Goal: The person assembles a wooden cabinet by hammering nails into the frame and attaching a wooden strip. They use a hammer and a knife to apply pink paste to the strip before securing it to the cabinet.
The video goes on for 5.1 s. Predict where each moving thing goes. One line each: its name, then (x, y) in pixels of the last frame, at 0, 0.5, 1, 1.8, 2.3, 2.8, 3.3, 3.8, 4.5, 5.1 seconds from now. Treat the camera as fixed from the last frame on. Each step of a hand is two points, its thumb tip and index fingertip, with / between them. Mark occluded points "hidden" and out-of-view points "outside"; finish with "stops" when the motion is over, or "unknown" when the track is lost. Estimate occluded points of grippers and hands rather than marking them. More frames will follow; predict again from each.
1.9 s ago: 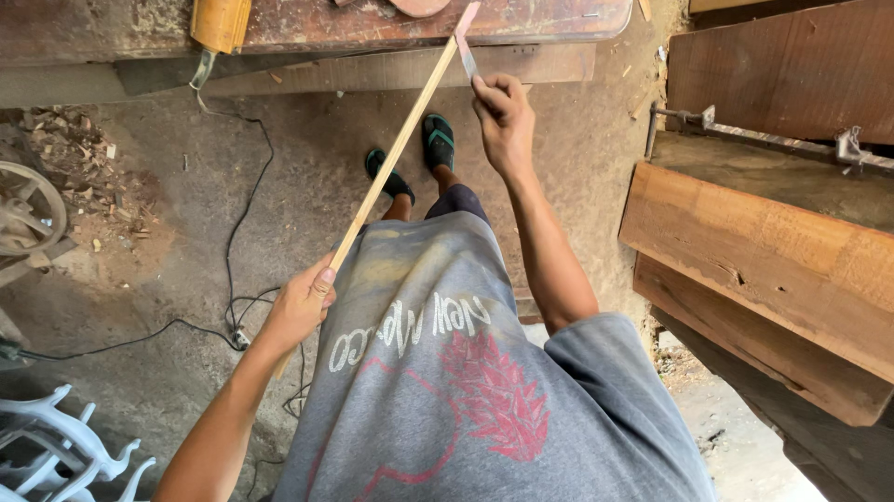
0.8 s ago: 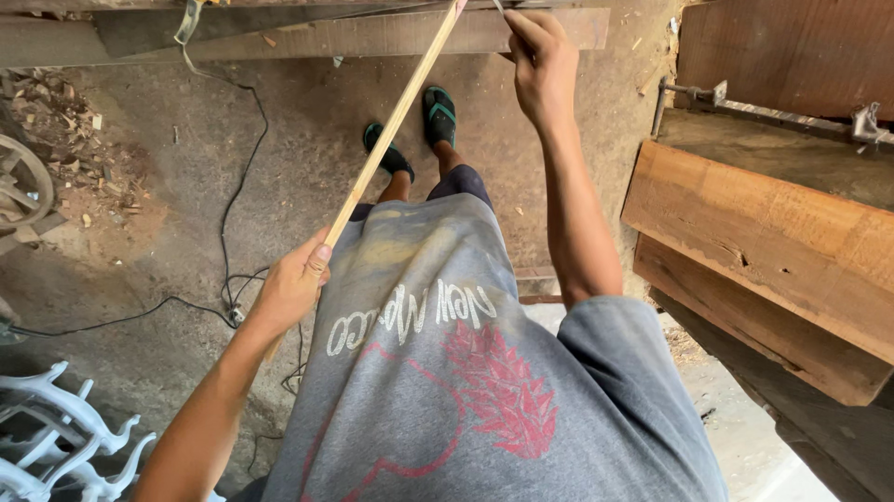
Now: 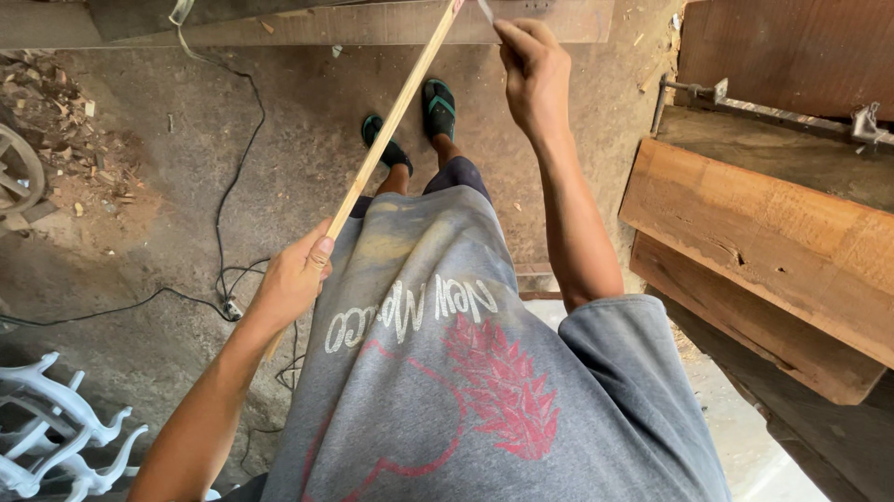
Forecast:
long thin wooden strip: (383, 138) (382, 136) (375, 128) (310, 135) (424, 127) (358, 151) (355, 152) (395, 128) (395, 146) (396, 145)
small metal knife: (492, 20) (462, 69) (460, 60) outside (571, 6) (566, 24) (546, 33) (487, 25) (498, 51) (499, 29)
left hand: (329, 237)/(333, 217) (326, 234)/(332, 213) (317, 235)/(316, 214) (289, 235)/(286, 214) (350, 239)/(355, 215) (298, 270)/(304, 248) (295, 256)/(301, 233) (355, 203)/(362, 180) (363, 203)/(373, 177) (364, 202)/(374, 176)
right hand: (506, 43)/(500, 20) (474, 97)/(470, 76) (498, 77)/(484, 58) outside (582, 17)/(575, 3) (576, 38)/(571, 25) (556, 49)/(551, 40) (491, 65)/(494, 41) (511, 68)/(504, 48) (529, 47)/(509, 24)

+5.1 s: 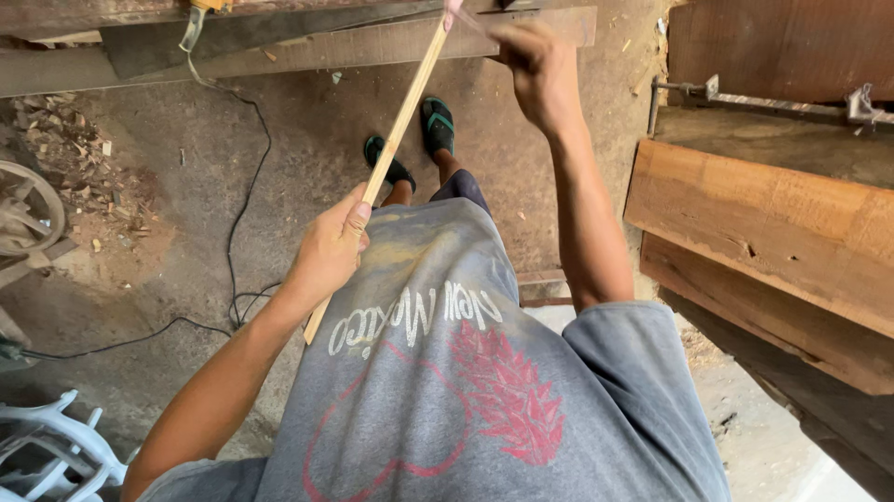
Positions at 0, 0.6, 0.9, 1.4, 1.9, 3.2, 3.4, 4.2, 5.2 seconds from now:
long thin wooden strip: (393, 145) (384, 139) (426, 120) (423, 130) (426, 128) (414, 130) (311, 135) (301, 171) (400, 150)
small metal knife: (483, 31) (515, 71) (508, 23) (502, 47) (522, 64) (517, 89) (489, 17) outside (536, 27)
left hand: (365, 201)/(374, 178) (359, 192)/(377, 158) (391, 182)/(407, 151) (386, 179)/(409, 152) (389, 175)/(410, 150) (369, 185)/(391, 155) (287, 211)/(306, 174) (253, 297)/(272, 267) (333, 238)/(360, 211)
right hand: (513, 45)/(493, 25) (517, 103)/(531, 65) (518, 46)/(519, 22) (523, 64)/(512, 47) (528, 93)/(534, 59) (526, 111)/(520, 90) (503, 41)/(497, 18) outside (547, 63)/(544, 39)

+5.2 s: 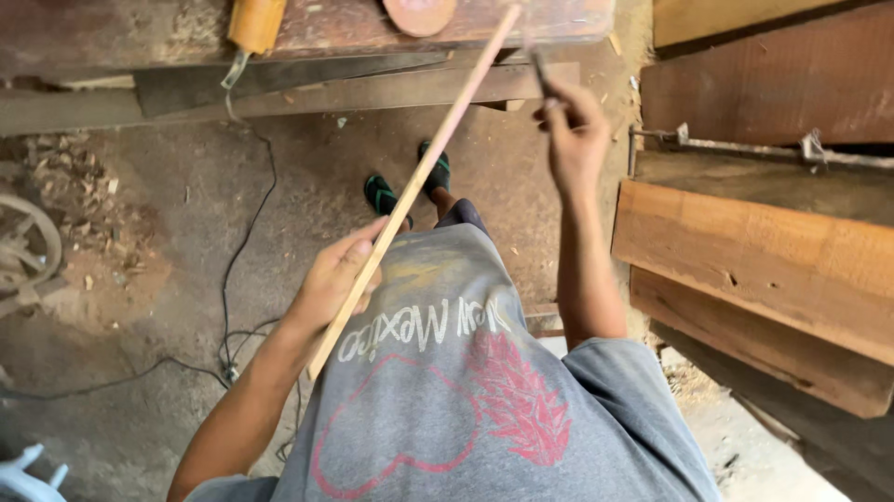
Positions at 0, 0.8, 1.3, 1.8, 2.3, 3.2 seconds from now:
long thin wooden strip: (422, 172) (444, 147) (437, 151) (432, 158) (436, 161) (474, 173)
small metal knife: (539, 72) (491, 119) (455, 178) (469, 180) (479, 147) (522, 194)
left hand: (360, 248)/(383, 227) (401, 204)/(418, 184) (401, 198)/(419, 178) (397, 202)/(416, 182) (401, 205)/(420, 193) (426, 277)/(442, 242)
right hand: (549, 102)/(545, 82) (505, 147)/(498, 128) (471, 205)/(467, 188) (481, 201)/(471, 182) (495, 178)/(488, 161) (526, 218)/(523, 202)

